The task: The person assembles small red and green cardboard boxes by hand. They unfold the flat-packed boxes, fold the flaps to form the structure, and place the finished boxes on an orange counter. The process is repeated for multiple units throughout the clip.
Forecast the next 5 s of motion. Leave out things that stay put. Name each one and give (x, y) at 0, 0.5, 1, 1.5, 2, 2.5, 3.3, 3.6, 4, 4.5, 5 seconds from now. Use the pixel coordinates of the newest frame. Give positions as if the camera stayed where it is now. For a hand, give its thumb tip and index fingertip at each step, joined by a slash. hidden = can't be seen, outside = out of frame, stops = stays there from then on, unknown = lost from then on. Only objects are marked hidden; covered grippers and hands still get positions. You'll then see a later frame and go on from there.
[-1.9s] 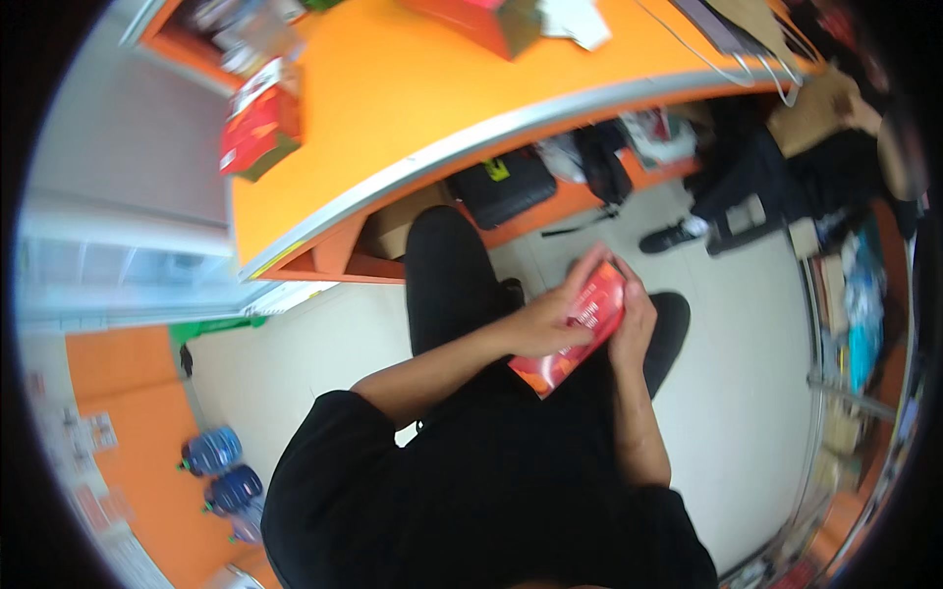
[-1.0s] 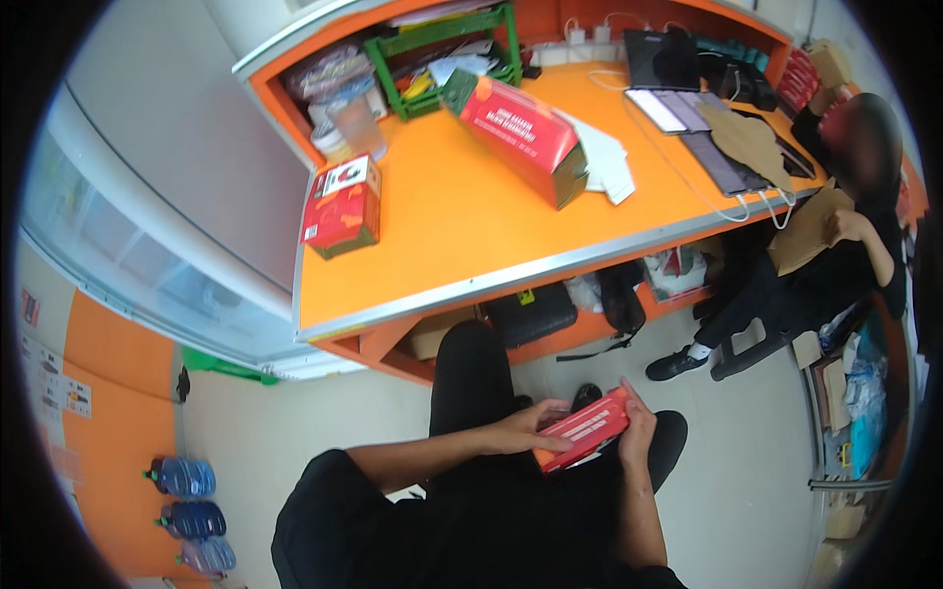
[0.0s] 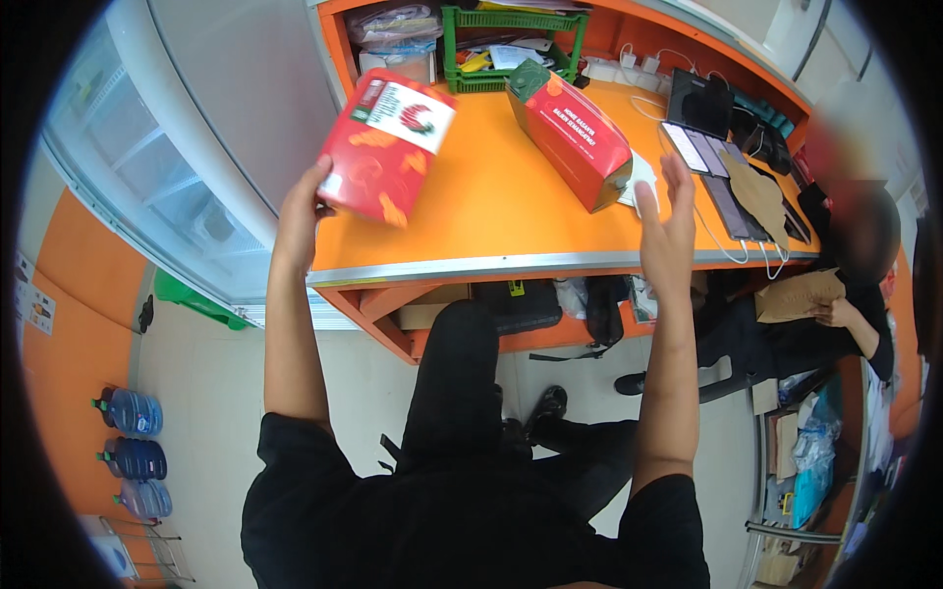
red and green cardboard box: (575, 124) (571, 131) (572, 134) (612, 123) (728, 256) (681, 395) (631, 412) (632, 404) (624, 396) (621, 389) (606, 433)
stack of nested red and green boxes: (567, 153) (567, 153) (562, 164) (560, 149) (534, 125) stops
left hand: (329, 158)/(347, 167) (328, 138)/(339, 163) (560, 188)/(537, 144) (592, 179)/(565, 128) (649, 260)/(618, 127) (651, 366)/(626, 348) (629, 385)/(624, 384) (625, 397)/(618, 391) (625, 389)/(617, 388) (581, 363)/(586, 316) (590, 432)/(594, 420)
right hand: (649, 182)/(674, 155) (618, 147)/(612, 149) (618, 135)/(610, 140) (644, 94)/(640, 106) (800, 350)/(788, 340) (729, 416)/(717, 408) (660, 408)/(664, 395) (668, 402)/(673, 392) (642, 396)/(648, 395) (655, 443)/(650, 420) (641, 412)/(631, 389)

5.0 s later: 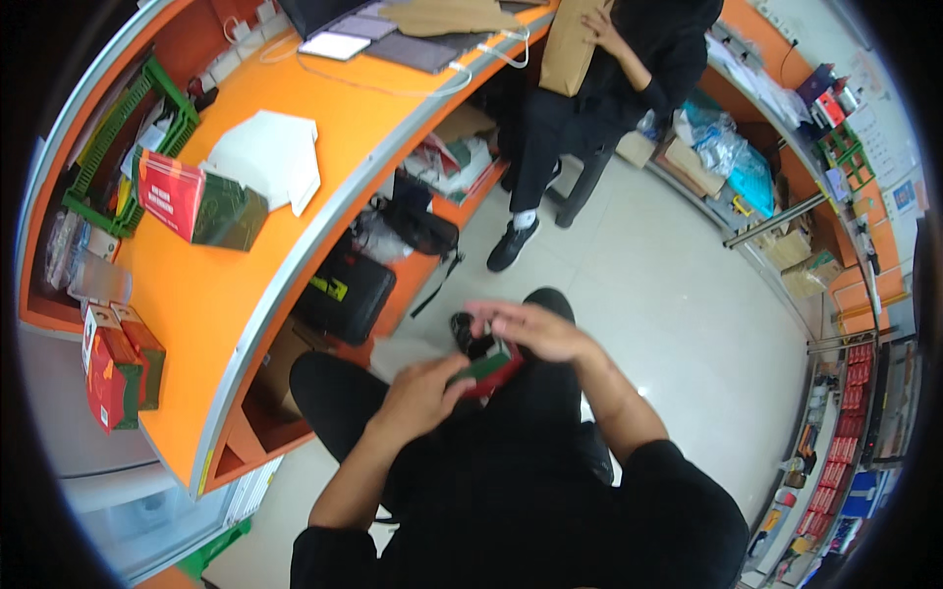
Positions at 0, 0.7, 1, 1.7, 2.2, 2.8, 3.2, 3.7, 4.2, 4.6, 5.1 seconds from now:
red and green cardboard box: (483, 373) (479, 383) (481, 388) (454, 312) (424, 313) (422, 324) (416, 322) (424, 314) (435, 300) (442, 297) (432, 296)
left hand: (470, 383)/(464, 369) (466, 381)/(459, 394) (475, 389)/(462, 399) (438, 322)/(426, 304) (418, 329)/(397, 310) (415, 342)/(401, 324) (405, 345)/(384, 318) (397, 342)/(375, 314) (409, 317)/(382, 292) (453, 345)/(419, 287) (399, 352)/(402, 300)
right hand: (494, 326)/(469, 308) (493, 364)/(489, 350) (496, 373)/(488, 353) (472, 336)/(471, 329) (434, 344)/(437, 340) (422, 365)/(418, 356) (467, 277)/(444, 305) (438, 308)/(444, 311) (431, 298)/(435, 301) (455, 281)/(477, 286) (508, 269)/(536, 246)

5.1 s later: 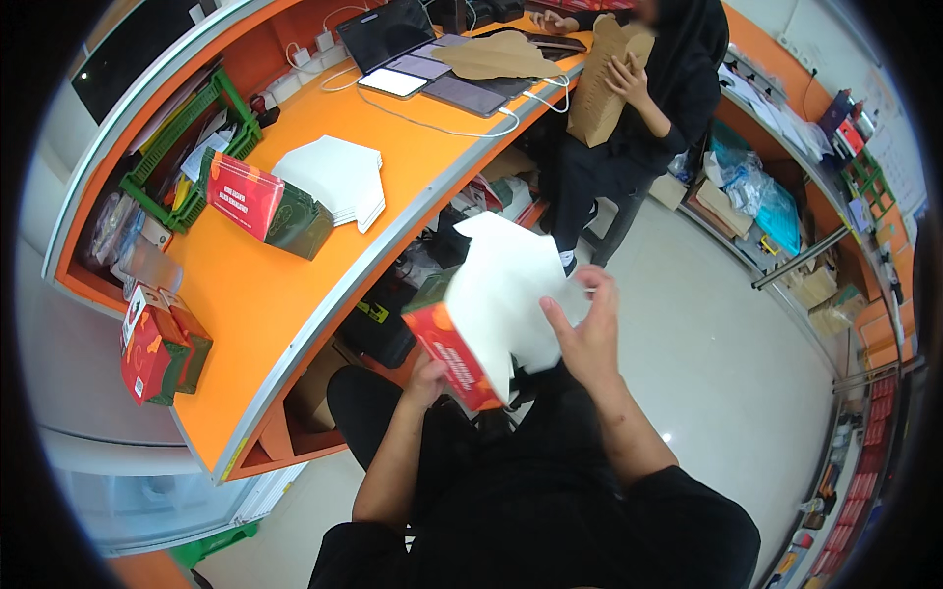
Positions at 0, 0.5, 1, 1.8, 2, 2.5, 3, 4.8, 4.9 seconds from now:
red and green cardboard box: (479, 317) (481, 338) (463, 338) (449, 338) (446, 334) (441, 336) (436, 333) (492, 310) (492, 311)
left hand: (443, 366)/(448, 321) (418, 348)/(463, 322) (387, 348)/(428, 320) (402, 341)/(440, 319) (402, 336)/(444, 310) (394, 342)/(435, 314) (389, 338)/(432, 308) (423, 317)/(477, 294) (422, 318)/(476, 294)
right hand: (549, 294)/(575, 275) (550, 319)/(537, 321) (529, 320)/(529, 323) (504, 408)/(478, 359) (491, 393)/(487, 333) (479, 397)/(476, 337) (483, 387)/(475, 328) (536, 317)/(552, 278) (537, 317)/(564, 276)

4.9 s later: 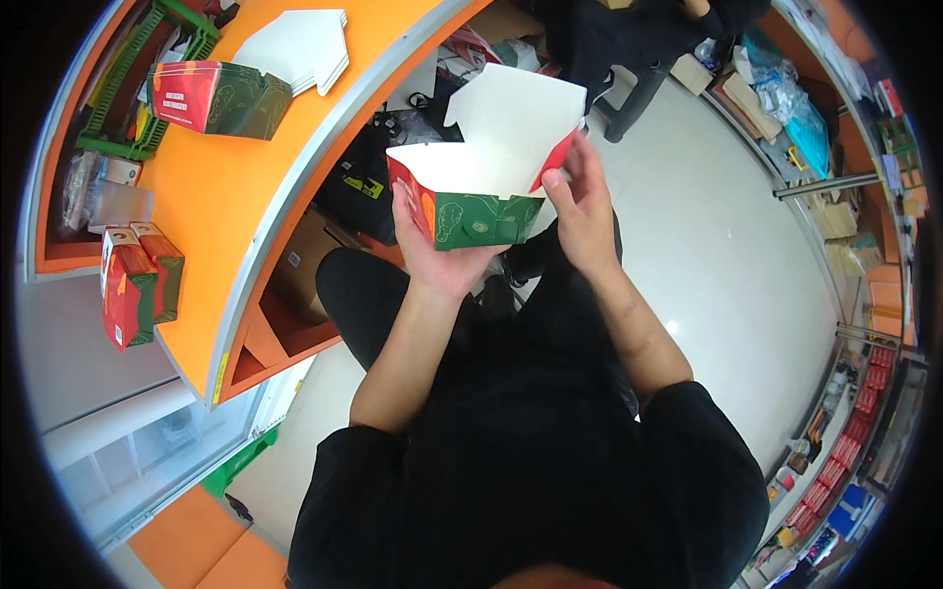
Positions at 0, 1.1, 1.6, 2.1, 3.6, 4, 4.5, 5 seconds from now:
red and green cardboard box: (483, 172) (457, 186) (462, 197) (466, 181) (443, 194) (471, 259) (465, 279) (471, 305)
left hand: (400, 186)/(465, 154) (390, 184)/(444, 156) (395, 182)/(457, 155) (397, 183)/(458, 155) (401, 191)/(451, 167) (444, 259)/(470, 251) (445, 269)/(440, 225) (493, 321)/(467, 243)
right hand: (539, 178)/(573, 133) (508, 229)/(499, 205) (539, 228)/(524, 170) (516, 201)/(536, 159) (500, 248)/(493, 199) (491, 244)/(496, 171) (486, 249)/(484, 201) (485, 250)/(480, 228)

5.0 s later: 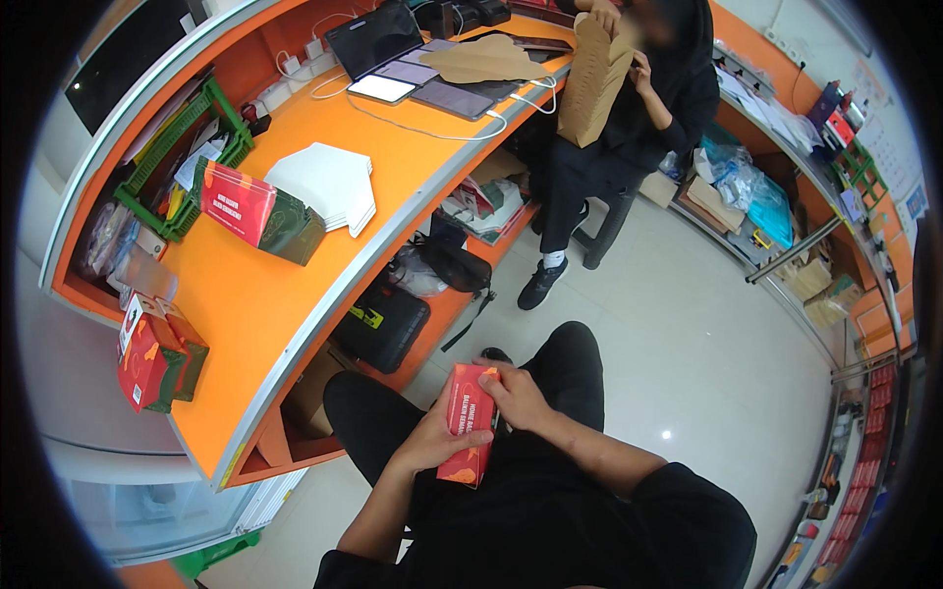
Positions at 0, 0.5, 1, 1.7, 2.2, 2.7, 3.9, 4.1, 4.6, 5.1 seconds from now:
red and green cardboard box: (149, 355) (149, 355) (149, 355) (149, 355) (149, 355) (149, 355) (146, 353) (111, 384) (193, 375) (460, 452)
red and green cardboard box: (470, 424) (476, 419) (475, 349) (492, 348) (487, 353) (281, 352) (215, 302) stops
left hand: (492, 434)/(467, 371) (480, 417)/(471, 384) (448, 369)/(429, 350) (470, 379)/(440, 345) (441, 404)/(407, 371) (240, 468)/(230, 407) (135, 388)/(147, 374) (118, 433)/(117, 403) (172, 443)/(174, 395) (436, 443)/(425, 414)
right hand: (482, 376)/(477, 358) (493, 365)/(476, 345) (539, 312)/(523, 292) (564, 307)/(540, 284) (563, 305)/(530, 269) (340, 342)/(334, 294) (151, 361)/(160, 320) (135, 407)/(131, 363) (226, 399)/(232, 319) (452, 402)/(451, 368)

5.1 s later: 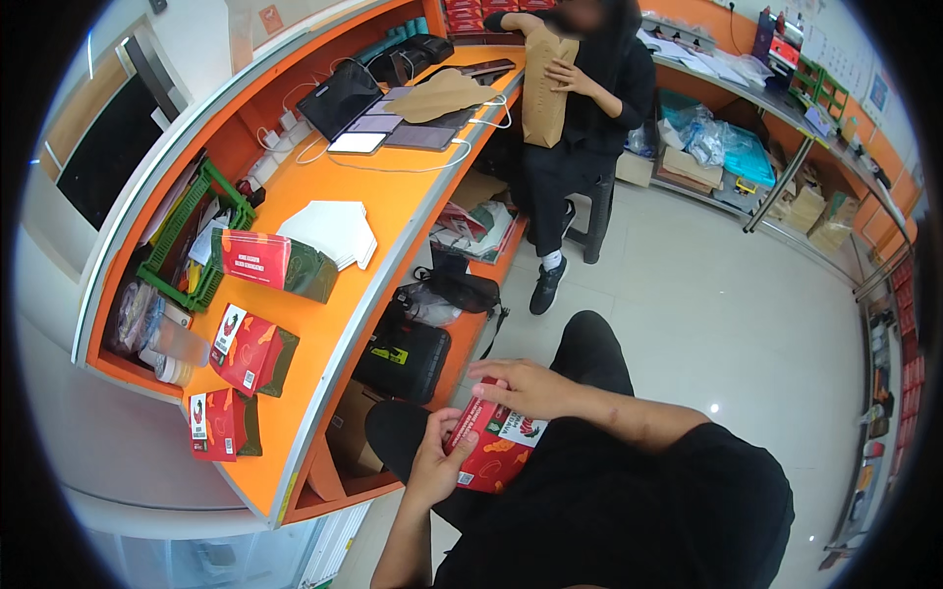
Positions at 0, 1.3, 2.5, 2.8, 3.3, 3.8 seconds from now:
red and green cardboard box: (497, 437) (487, 450) (460, 394) (458, 390) (384, 432) (198, 439)
left hand: (473, 435)/(459, 412) (495, 462)/(483, 425) (442, 430)/(418, 412) (440, 432)/(419, 413) (419, 507)/(386, 430) (191, 480)/(200, 458)
right hand: (478, 388)/(472, 363) (486, 390)/(462, 375) (507, 341)/(485, 319) (503, 334)/(480, 310) (383, 366)/(353, 332) (296, 377)/(254, 338)

